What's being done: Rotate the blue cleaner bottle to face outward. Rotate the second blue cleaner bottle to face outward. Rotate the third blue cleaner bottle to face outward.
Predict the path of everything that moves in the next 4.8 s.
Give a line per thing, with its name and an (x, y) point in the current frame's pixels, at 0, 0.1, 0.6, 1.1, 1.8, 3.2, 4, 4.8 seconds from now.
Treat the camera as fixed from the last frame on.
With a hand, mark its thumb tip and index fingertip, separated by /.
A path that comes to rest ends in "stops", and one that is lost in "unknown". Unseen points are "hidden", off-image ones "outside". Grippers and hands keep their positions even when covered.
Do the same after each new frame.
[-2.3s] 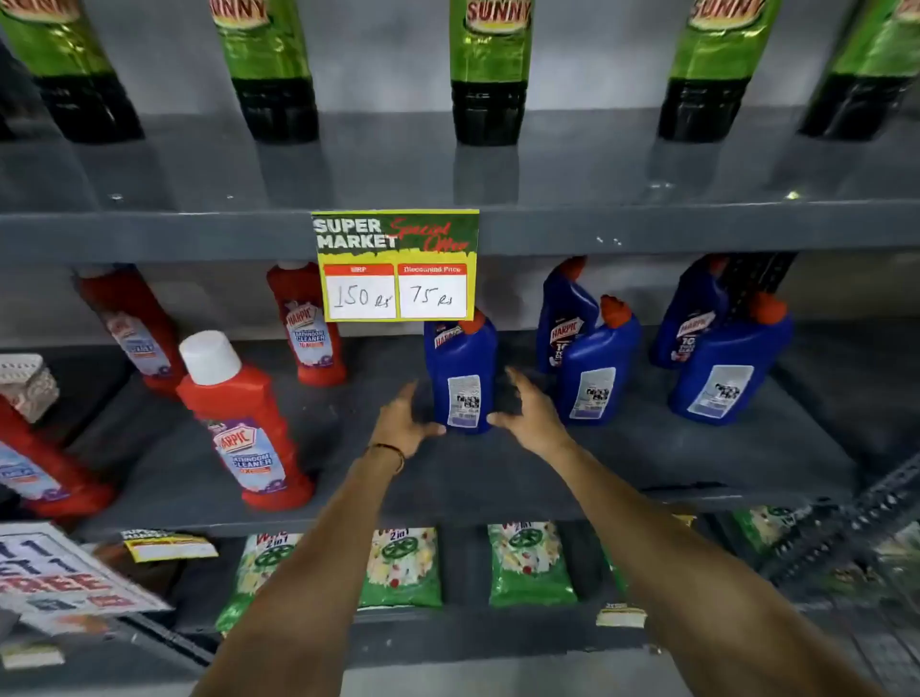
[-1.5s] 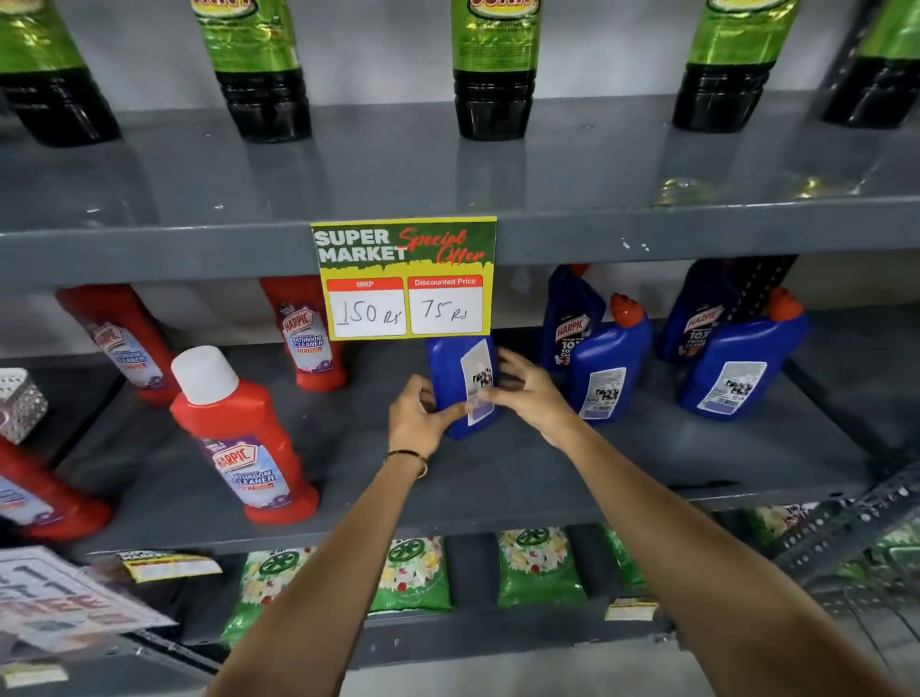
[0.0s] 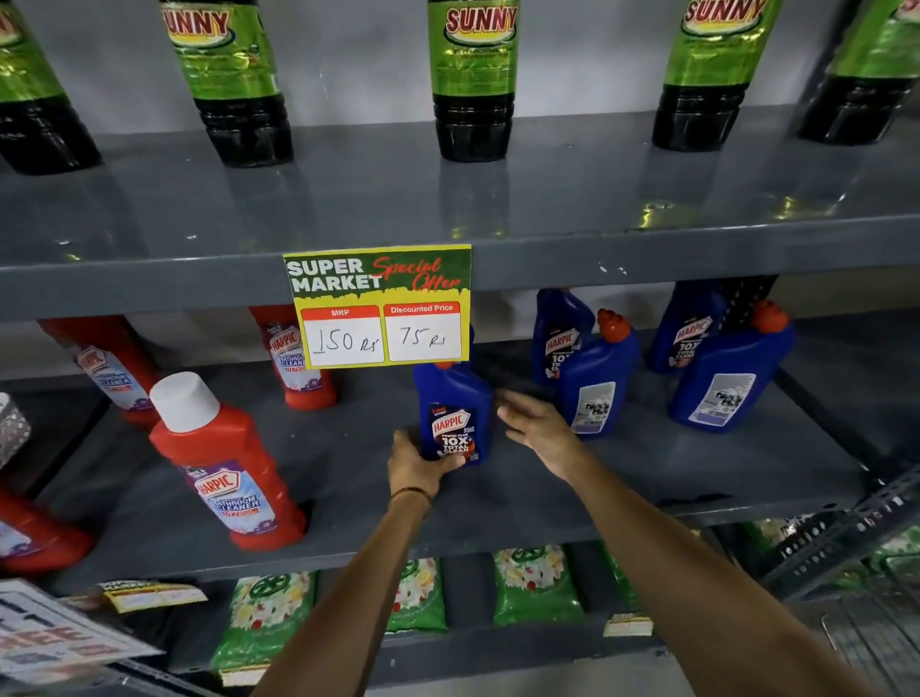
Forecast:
blue Harpic cleaner bottle: (597, 379) (597, 379) (597, 379) (596, 379) (632, 373) (590, 386) stops
blue Harpic cleaner bottle: (730, 371) (730, 371) (730, 371) (730, 371) (730, 371) (730, 371) (740, 354) (735, 364)
left hand: (463, 458)/(421, 437) (460, 465)/(416, 450) (575, 448)/(537, 419) (594, 429)/(564, 391) (608, 419)/(588, 388) (694, 430)/(647, 409) (747, 396)/(716, 388) (747, 405)/(700, 385)
right hand: (497, 409)/(493, 392) (513, 416)/(509, 406) (621, 419)/(638, 402) (617, 400)/(610, 384) (633, 380)/(610, 360) (747, 411)/(751, 411) (729, 374)/(722, 351) (771, 361)/(750, 341)

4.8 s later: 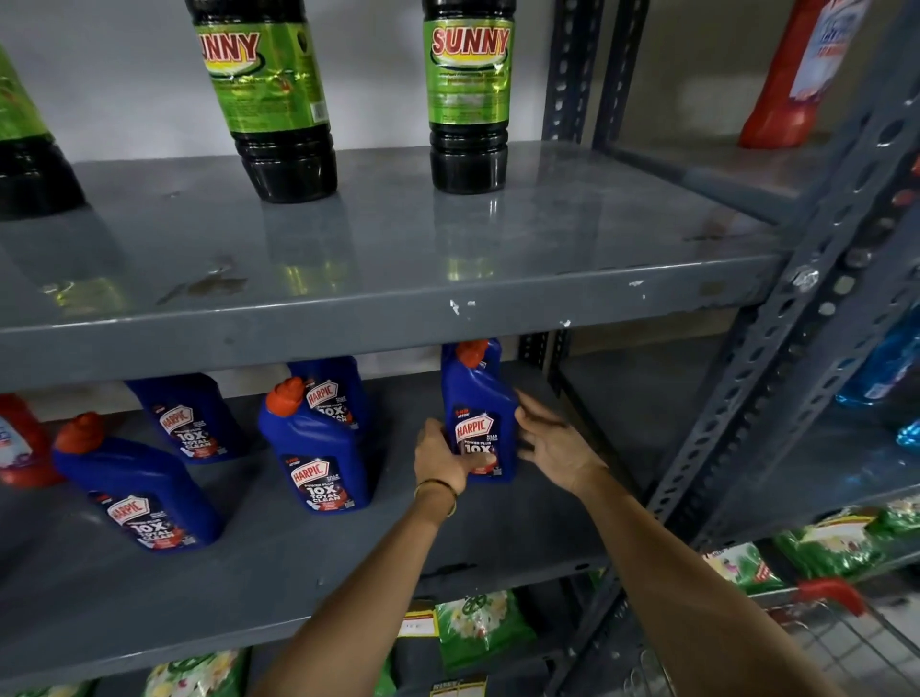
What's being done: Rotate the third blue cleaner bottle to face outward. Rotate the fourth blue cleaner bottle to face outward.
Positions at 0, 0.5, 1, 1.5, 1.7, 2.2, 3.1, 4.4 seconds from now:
blue Harpic cleaner bottle: (315, 451) (315, 451) (315, 451) (315, 451) (315, 451) (315, 451) (315, 451) (307, 484)
blue Harpic cleaner bottle: (480, 415) (486, 416) (488, 421) (504, 469) (507, 482) (512, 490) stops
left hand: (497, 460)/(455, 438) (492, 462)/(457, 447) (477, 471)/(461, 454) (491, 525)/(470, 503) (493, 537)/(473, 513) (498, 549)/(476, 526) (301, 576)/(280, 549) (295, 539)/(285, 518)
right hand: (514, 411)/(505, 388) (519, 428)/(509, 414) (509, 459)/(505, 441) (528, 508)/(526, 484) (531, 521)/(528, 496) (535, 530)/(533, 505) (442, 589)/(462, 568) (344, 531)/(359, 495)

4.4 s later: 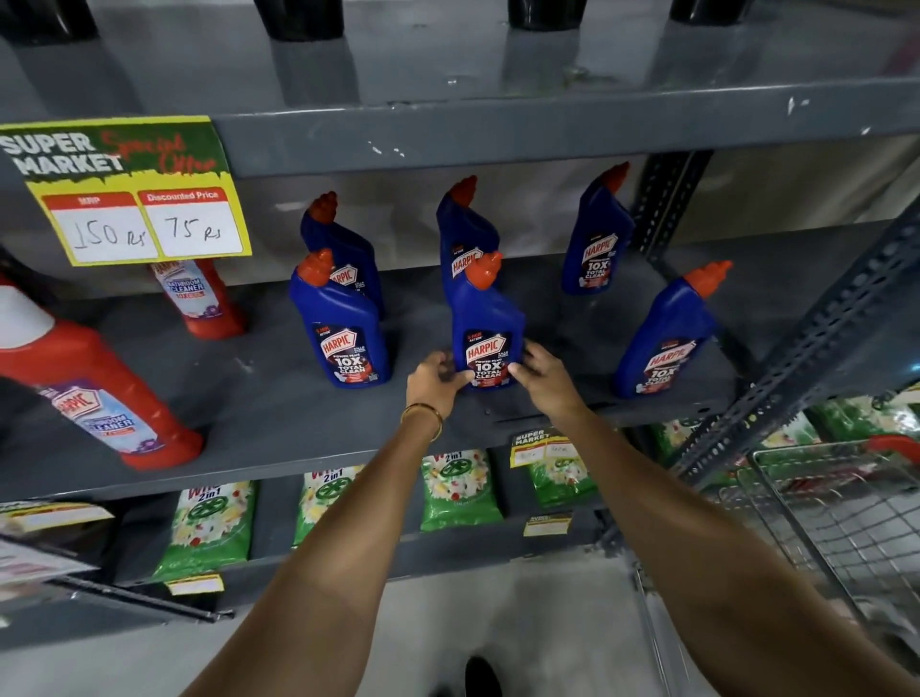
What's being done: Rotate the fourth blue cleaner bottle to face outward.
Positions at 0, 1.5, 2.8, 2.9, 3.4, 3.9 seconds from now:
blue Harpic cleaner bottle: (341, 326) (341, 326) (339, 341) (337, 350) (335, 379) (331, 381)
blue Harpic cleaner bottle: (487, 328) (497, 355) stops
left hand: (473, 374)/(454, 362) (367, 422)/(346, 408) (327, 383)/(321, 370) (326, 393)/(318, 379) (320, 424)/(310, 411) (321, 431)/(306, 415)
right hand: (511, 371)/(515, 346) (492, 427)/(514, 411) (365, 372)/(378, 359) (365, 383)/(377, 367) (362, 411)/(385, 397) (366, 421)/(385, 399)

